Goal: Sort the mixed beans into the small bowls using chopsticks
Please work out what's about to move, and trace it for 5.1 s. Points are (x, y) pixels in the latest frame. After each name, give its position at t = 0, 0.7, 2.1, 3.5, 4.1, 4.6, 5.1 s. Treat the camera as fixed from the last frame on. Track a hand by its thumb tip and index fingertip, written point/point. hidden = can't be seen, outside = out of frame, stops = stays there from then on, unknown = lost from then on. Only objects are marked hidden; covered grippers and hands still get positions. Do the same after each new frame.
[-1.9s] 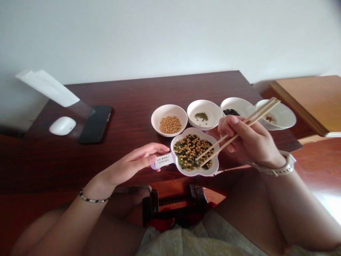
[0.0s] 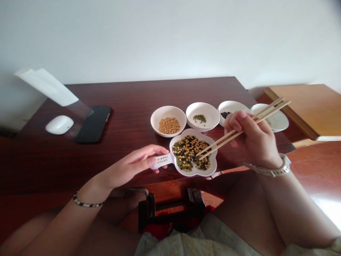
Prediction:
pair of wooden chopsticks: (243, 129) (272, 118) (286, 106) (235, 124) (231, 126) (232, 126) (243, 122)
right hand: (235, 113)/(237, 133) (273, 98)/(274, 117) (280, 95)/(267, 110) (229, 111)/(227, 129) (229, 111)/(226, 130) (228, 109)/(225, 128) (236, 105)/(231, 126)

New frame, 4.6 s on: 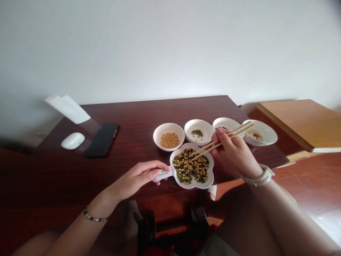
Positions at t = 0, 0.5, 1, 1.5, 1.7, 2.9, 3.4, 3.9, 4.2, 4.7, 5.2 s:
pair of wooden chopsticks: (222, 142) (230, 139) (230, 137) (232, 138) (234, 138) (221, 140) (256, 132) (285, 125) (292, 124) (270, 132) (225, 147)
right hand: (217, 128)/(217, 143) (222, 126)/(222, 142) (222, 127)/(220, 142) (224, 127)/(222, 143) (225, 127)/(221, 142) (221, 122)/(226, 137) unknown

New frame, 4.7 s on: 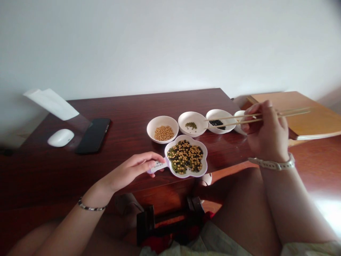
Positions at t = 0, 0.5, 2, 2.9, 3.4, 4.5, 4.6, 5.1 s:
pair of wooden chopsticks: (258, 118) (216, 133) (202, 136) (206, 135) (206, 135) (204, 136) (205, 135) (208, 134)
right hand: (270, 97)/(253, 114) (215, 117)/(210, 136) (200, 123)/(198, 138) (203, 122)/(201, 136) stops

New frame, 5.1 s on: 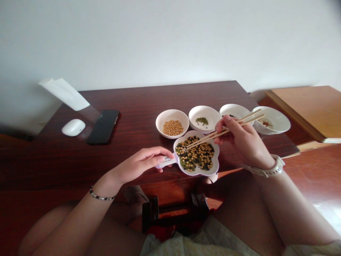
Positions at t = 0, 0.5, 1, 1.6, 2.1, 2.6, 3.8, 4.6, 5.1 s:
pair of wooden chopsticks: (225, 129) (224, 131) (224, 131) (219, 133) (220, 133) (222, 132) stops
right hand: (223, 114)/(218, 131) (221, 117)/(217, 131) (222, 116)/(217, 131) (218, 119)/(212, 133) (219, 117)/(213, 134) (221, 117)/(216, 133) (220, 117)/(215, 132) (221, 115)/(217, 130) (220, 117)/(215, 133)

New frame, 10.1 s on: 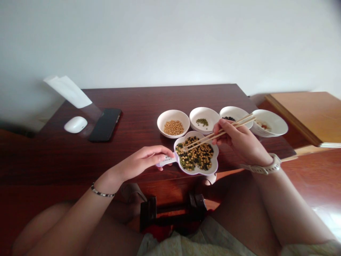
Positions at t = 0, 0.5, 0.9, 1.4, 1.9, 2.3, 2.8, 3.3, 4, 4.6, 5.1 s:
pair of wooden chopsticks: (220, 132) (222, 133) (222, 134) (218, 133) (213, 133) (210, 134) (210, 134) (213, 134) (215, 132) (216, 132) (217, 130)
right hand: (219, 118)/(216, 132) (222, 119)/(217, 132) (221, 119)/(216, 132) (218, 118)/(213, 131) (211, 121)/(207, 134) (208, 120)/(206, 133) (211, 119)/(209, 132) (213, 120)/(208, 135) (214, 118)/(210, 132) (215, 117)/(212, 130) (217, 115)/(216, 129)

